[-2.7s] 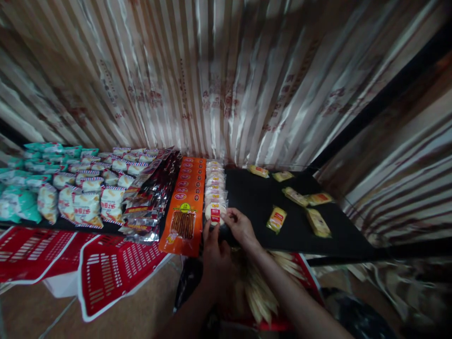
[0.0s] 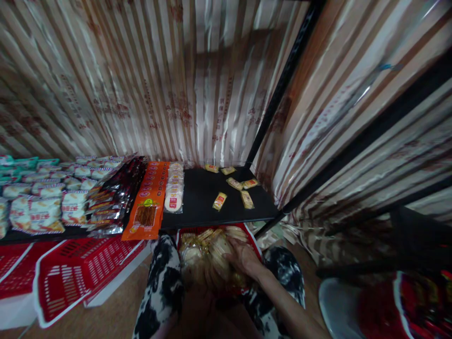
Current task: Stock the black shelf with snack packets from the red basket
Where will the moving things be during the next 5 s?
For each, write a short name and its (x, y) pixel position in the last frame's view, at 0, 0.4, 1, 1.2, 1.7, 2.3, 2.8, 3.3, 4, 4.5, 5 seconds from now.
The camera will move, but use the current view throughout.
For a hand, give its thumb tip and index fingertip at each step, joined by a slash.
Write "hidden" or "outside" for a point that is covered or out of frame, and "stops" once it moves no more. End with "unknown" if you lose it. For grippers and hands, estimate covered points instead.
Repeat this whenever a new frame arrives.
round white rice cracker packet: hidden hidden (235, 245) (228, 256) (214, 260) (213, 208) (202, 175) (193, 165) (190, 168) stops
right hand: (227, 254)/(227, 238) (227, 256)/(226, 250) (245, 240)/(241, 241) (238, 248)/(235, 249) (219, 256)/(214, 253) (217, 208)/(215, 209) (204, 176)/(204, 177) unknown

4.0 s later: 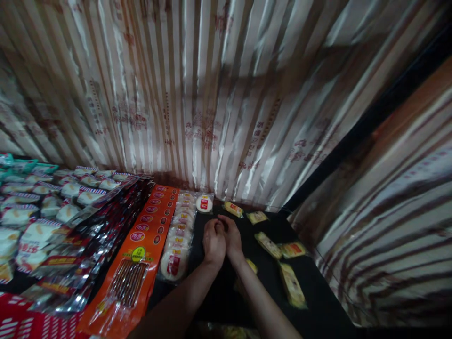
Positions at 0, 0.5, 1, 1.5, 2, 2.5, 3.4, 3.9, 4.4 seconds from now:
round white rice cracker packet: hidden hidden hidden hidden outside outside (228, 309) (212, 234) (206, 212)
left hand: (216, 225)/(220, 221) outside outside outside outside outside (213, 288)/(210, 270) (215, 259)/(213, 241) (211, 233)/(211, 218)
right hand: (220, 224)/(218, 216) outside unknown

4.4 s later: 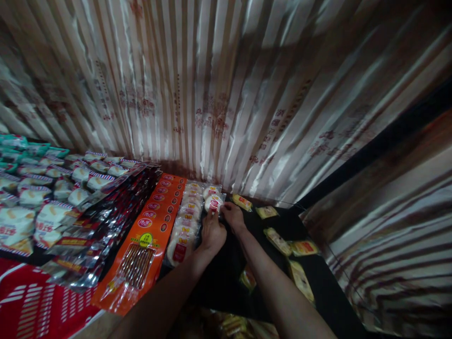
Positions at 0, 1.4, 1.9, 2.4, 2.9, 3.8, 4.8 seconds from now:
round white rice cracker packet: hidden hidden hidden outside (220, 321) (213, 221) (210, 210)
left hand: (218, 225)/(219, 210) outside outside outside (209, 330)/(205, 290) (218, 253)/(216, 227) (221, 259)/(218, 237)
right hand: (222, 206)/(219, 205) outside unknown

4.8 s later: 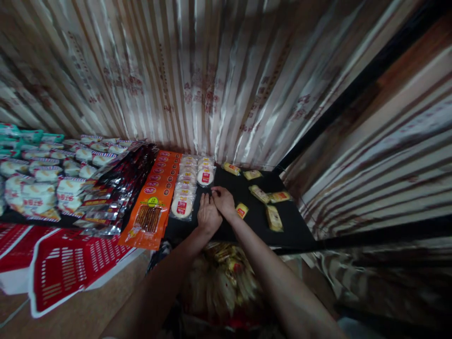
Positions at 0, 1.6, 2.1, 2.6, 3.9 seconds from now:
round white rice cracker packet: hidden hidden (228, 289) (225, 278) (208, 203)

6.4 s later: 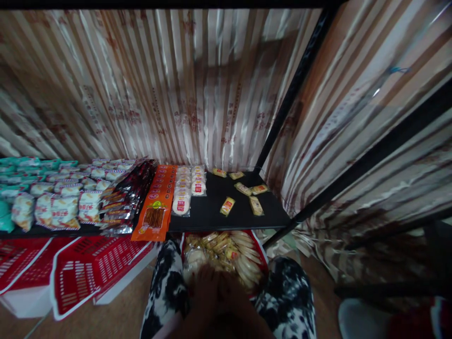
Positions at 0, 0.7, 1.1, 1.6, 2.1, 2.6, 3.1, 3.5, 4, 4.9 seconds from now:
round white rice cracker packet: hidden hidden hidden (213, 254) (207, 235) (205, 208) (200, 196) stops
left hand: (215, 285)/(219, 274) (216, 279)/(221, 274) (213, 268)/(217, 259) (204, 245)/(206, 241) (199, 237)/(201, 228) (202, 228)/(203, 212) (205, 217)/(204, 203) (203, 214)/(202, 203) (203, 214)/(201, 200) (207, 281)/(213, 269)
right hand: (220, 284)/(215, 276) (220, 289)/(215, 275) (226, 266)/(223, 267) (216, 247)/(215, 247) (213, 233)/(213, 236) (210, 209)/(212, 209) (207, 196)/(207, 195) (205, 195)/(206, 194) (206, 196)/(207, 194) (218, 280)/(212, 272)

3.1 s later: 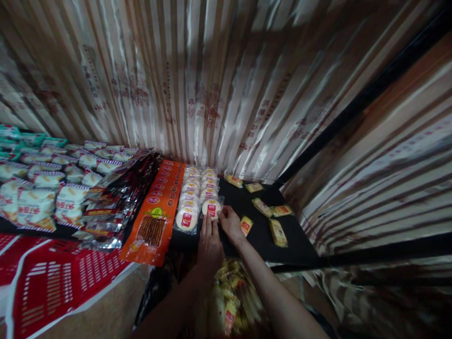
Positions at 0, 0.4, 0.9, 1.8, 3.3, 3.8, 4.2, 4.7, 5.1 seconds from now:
round white rice cracker packet: hidden hidden hidden hidden hidden (221, 310) (230, 303) (220, 285) (216, 252)
left hand: (214, 238)/(215, 220) (212, 234)/(211, 217) (212, 234)/(212, 215) (207, 321)/(215, 303) (208, 310)/(209, 286) (211, 299)/(216, 296) unknown
right hand: (219, 211)/(219, 209) (217, 209)/(217, 207) (217, 210)/(218, 206) (221, 323)/(213, 307) (220, 323)/(218, 305) (226, 317)/(221, 308) (242, 307)/(237, 297) (234, 293)/(229, 282) (226, 258)/(224, 255)

